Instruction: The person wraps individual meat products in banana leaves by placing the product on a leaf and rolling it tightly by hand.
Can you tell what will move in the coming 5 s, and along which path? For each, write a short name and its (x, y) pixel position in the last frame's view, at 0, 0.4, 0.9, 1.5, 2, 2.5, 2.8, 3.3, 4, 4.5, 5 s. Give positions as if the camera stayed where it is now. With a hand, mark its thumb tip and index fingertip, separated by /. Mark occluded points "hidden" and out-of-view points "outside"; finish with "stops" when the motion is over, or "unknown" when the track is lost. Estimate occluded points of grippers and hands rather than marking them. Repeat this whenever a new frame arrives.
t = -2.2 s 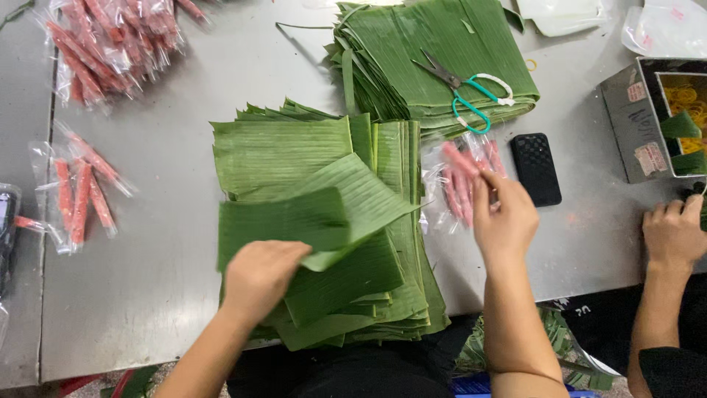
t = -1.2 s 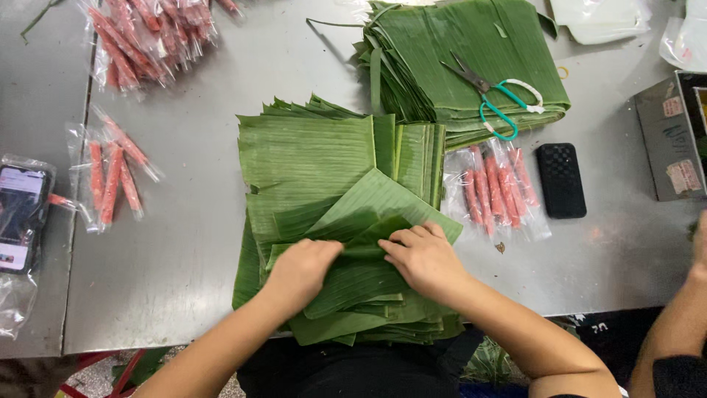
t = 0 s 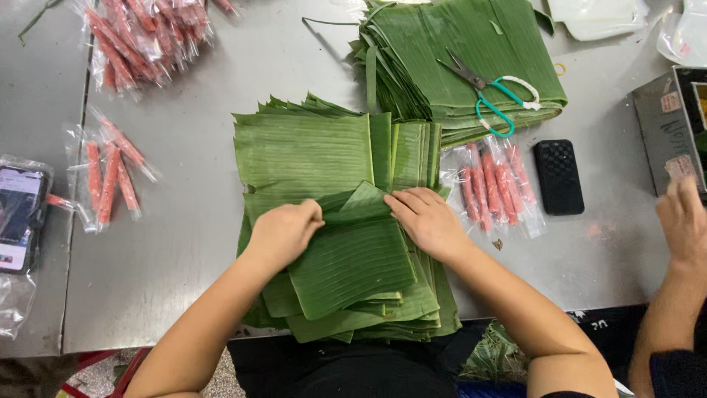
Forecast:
pale green banana leaf wrapper: (359, 207) (352, 200) (359, 197) (393, 200) (442, 210) (596, 159) (682, 131) hidden hidden hidden hidden
large pale ribbed banana leaf: (302, 164) (302, 164) (302, 164) (302, 164) (302, 164) (302, 164) (302, 164) (302, 164) (346, 154) (637, 129) (334, 195)
square banana leaf wrapper: (351, 265) (351, 265) (373, 264) (399, 256) (399, 256) (383, 246) (386, 241) (321, 220) (332, 229) (345, 209) (336, 224)
left hand: (320, 219)/(314, 215) (313, 205)/(310, 203) (317, 212)/(319, 192) (373, 232)/(364, 200) (393, 238)/(390, 209) (381, 224)/(392, 182) (372, 195)/(371, 188) (310, 258)/(331, 231) (350, 273)/(335, 193) (372, 274)/(368, 226) (299, 191)/(304, 186)
right hand: (396, 214)/(387, 192) (389, 209)/(382, 182) (401, 201)/(393, 171) (434, 221)/(437, 180) (483, 202)/(482, 185) (702, 164)/outside (665, 136)/(693, 124) (407, 159)/(390, 142) (425, 154)/(415, 157) (579, 241)/(574, 243) (420, 245)/(424, 249)

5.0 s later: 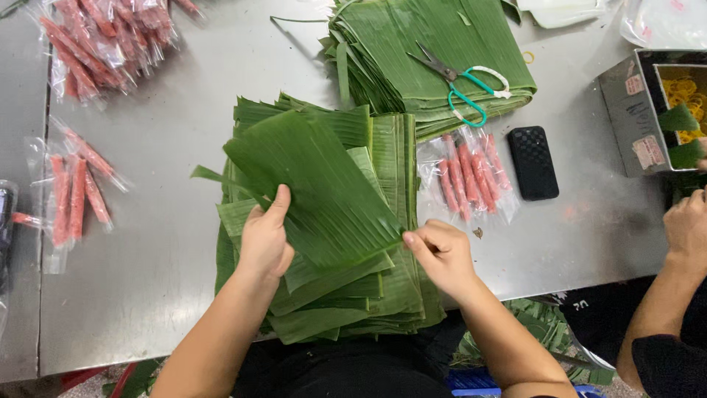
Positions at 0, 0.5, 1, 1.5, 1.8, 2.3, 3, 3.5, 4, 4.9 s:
large pale ribbed banana leaf: (315, 188) (379, 172) hidden hidden hidden hidden hidden hidden hidden hidden
square banana leaf wrapper: (362, 177) (362, 177) (362, 177) (311, 221) (391, 123) (339, 210) (354, 202) (337, 194) (280, 140) (358, 242)
pale banana leaf strip: (237, 221) (237, 221) (326, 169) (220, 201) (277, 152) (226, 167) (294, 232) (289, 233) stops
dark banana leaf strip: hidden hidden hidden hidden hidden hidden (299, 201) (291, 200) (297, 204) (310, 212)
left hand: (282, 188)/(288, 183) (334, 229)/(328, 193) (272, 210)/(281, 190) (174, 217)/(173, 187) (262, 227)/(272, 203) (279, 226)/(278, 210) (325, 290)/(328, 229) (323, 291)/(316, 222) (245, 192)/(254, 164) (285, 249)/(307, 234)
right hand: (406, 236)/(411, 240) (467, 231)/(465, 234) (524, 281)/(533, 281) (376, 249)/(363, 217) (450, 179)/(453, 167) (394, 240)/(398, 231) (409, 195)/(409, 180) (383, 238)/(363, 215) (353, 219)/(346, 197) (481, 345)/(492, 334)

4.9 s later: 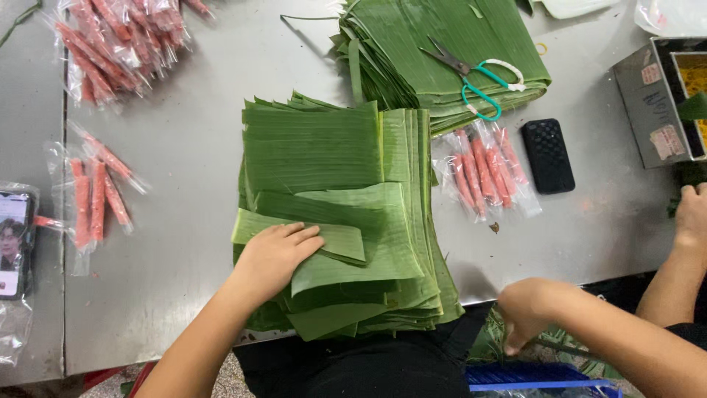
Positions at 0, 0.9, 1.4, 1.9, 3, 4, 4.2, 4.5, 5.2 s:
square banana leaf wrapper: (370, 238) (378, 203) (380, 226) (356, 206) (376, 215) (388, 208) (378, 200) (403, 222) (403, 222)
pale banana leaf strip: (300, 234) (278, 237) (267, 239) (252, 239) (310, 230) (318, 231) (310, 226) (349, 240) (349, 240)
dark banana leaf strip: (320, 210) (370, 216) hidden hidden (327, 203) (360, 208) stops
large dark green banana leaf: (312, 147) (316, 142) (503, 94) outside hidden hidden hidden hidden hidden
left hand: (297, 248)/(319, 232) (343, 227)/(336, 151) (335, 253)/(334, 183) (321, 219)/(308, 195) (304, 247)/(328, 220) (311, 240)/(317, 219) (304, 244)/(316, 220) (320, 252)/(339, 232) (318, 256)/(340, 235)
right hand: (499, 338)/(510, 327) (393, 135)/(397, 129) (552, 155)/(558, 154) outside (625, 217)/(608, 199) (467, 201)/(474, 206) outside (494, 182)/(495, 178) (454, 192)/(464, 189)

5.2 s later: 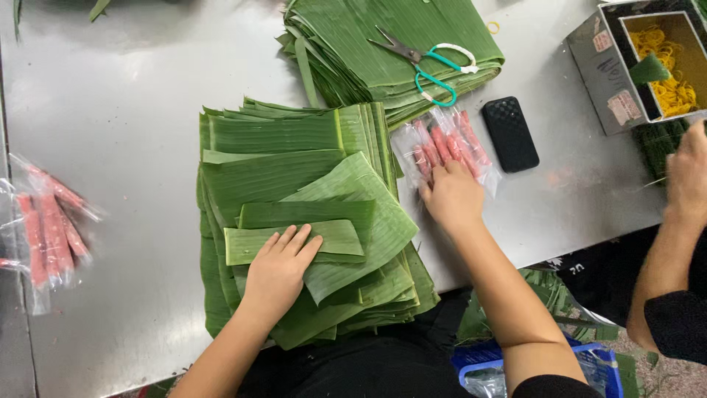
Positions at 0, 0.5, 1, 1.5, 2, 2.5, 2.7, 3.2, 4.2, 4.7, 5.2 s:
square banana leaf wrapper: (362, 219) (362, 219) (362, 219) (362, 219) (362, 219) (362, 219) (362, 219) (346, 210) (337, 218) (335, 217) (323, 212)
pale banana leaf strip: (294, 242) (294, 242) (294, 242) (294, 242) (294, 242) (294, 242) (294, 242) (296, 261) hidden hidden hidden
dark banana leaf strip: (308, 214) (308, 214) (308, 214) (308, 214) (308, 214) (308, 214) (308, 214) (308, 214) (264, 227) hidden hidden
pink meat stick in plastic: (470, 135) (478, 134) (467, 146) (506, 140) (334, 249) (342, 249) (343, 251) (342, 253) hidden hidden hidden
left hand: (295, 259)/(314, 235) (298, 261)/(309, 243) (301, 265)/(319, 251) (307, 269)/(322, 255) (310, 264)/(325, 248) (315, 265)/(328, 247) (319, 268)/(330, 251) (321, 273)/(325, 260) (306, 254)/(301, 246) (285, 241)/(288, 232) (294, 233)/(285, 227)
right hand: (426, 179)/(436, 175) (479, 151)/(478, 157) (463, 169)/(469, 153) (501, 162)/(503, 155) (386, 224)/(379, 193) (433, 180)/(434, 174) (419, 173)/(435, 165) (389, 260)/(381, 222) (365, 244)/(359, 230) (377, 225)/(360, 202) (367, 208)/(353, 190)

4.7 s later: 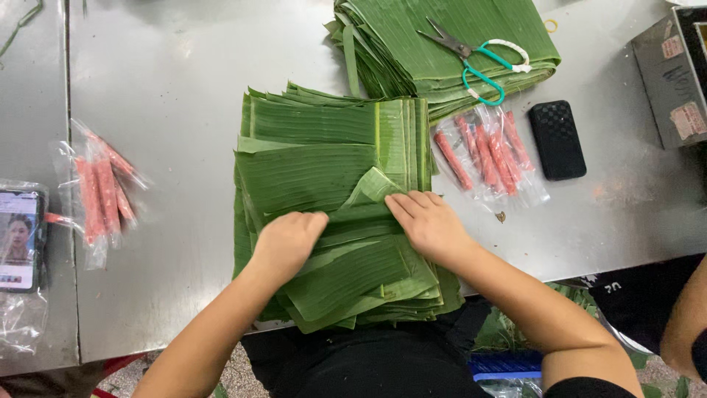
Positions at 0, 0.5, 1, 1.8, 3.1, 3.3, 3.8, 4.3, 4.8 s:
square banana leaf wrapper: (365, 208) (353, 201) (350, 188) (384, 197) hidden hidden hidden hidden hidden
light green banana leaf wrapper: hidden hidden hidden hidden (305, 181) (305, 181) (337, 242) (359, 198) (352, 185)
dark banana leaf strip: hidden hidden hidden hidden (348, 227) (316, 210) (101, 245) (302, 228) (275, 222)
small banana leaf piece: hidden hidden hidden hidden hidden hidden hidden (368, 109) (332, 221)
left hand: (312, 228)/(316, 219) (322, 220)/(313, 213) (309, 198)/(311, 191) (367, 221)/(334, 174) (309, 230)/(302, 224) (254, 211)/(254, 205) (86, 268)/(86, 273) (313, 252)/(323, 243) (319, 243)/(339, 224)
right hand: (404, 222)/(389, 196) (395, 203)/(383, 184) (391, 190)/(386, 157) (420, 202)/(424, 165) unknown

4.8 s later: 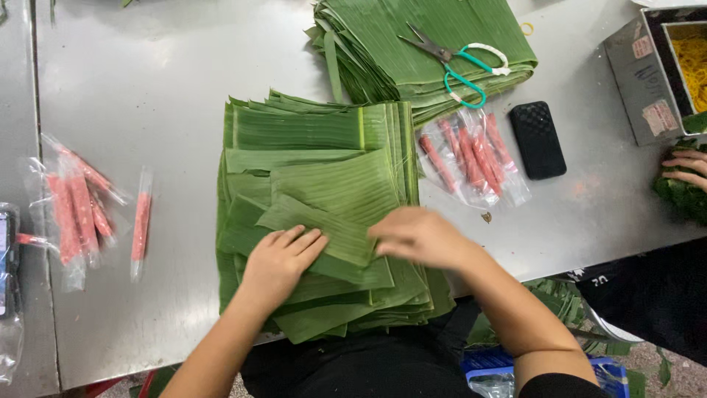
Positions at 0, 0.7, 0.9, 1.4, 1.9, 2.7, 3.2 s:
pink meat stick in plastic: (437, 164) (372, 197) (342, 241) hidden hidden hidden hidden
light green banana leaf wrapper: (337, 193) (355, 189) (353, 197) (353, 198) (344, 191) (330, 194) (327, 185)
dark banana leaf strip: (260, 232) (256, 246) (251, 266) (257, 250) hidden hidden hidden
small banana leaf piece: (318, 229) (322, 227) (334, 229) (331, 215) hidden hidden hidden
left hand: (306, 252)/(325, 232) (313, 268)/(324, 249) (325, 255)/(327, 245) (322, 247)/(327, 235) (302, 229)/(305, 221) (297, 217)/(295, 210) (286, 200)/(287, 197)
right hand: (384, 240)/(379, 224) (392, 217)/(393, 198) (367, 265)/(360, 233) (367, 240)/(355, 225) (378, 218)/(362, 199) (367, 197)/(361, 178) (369, 185)/(361, 156)

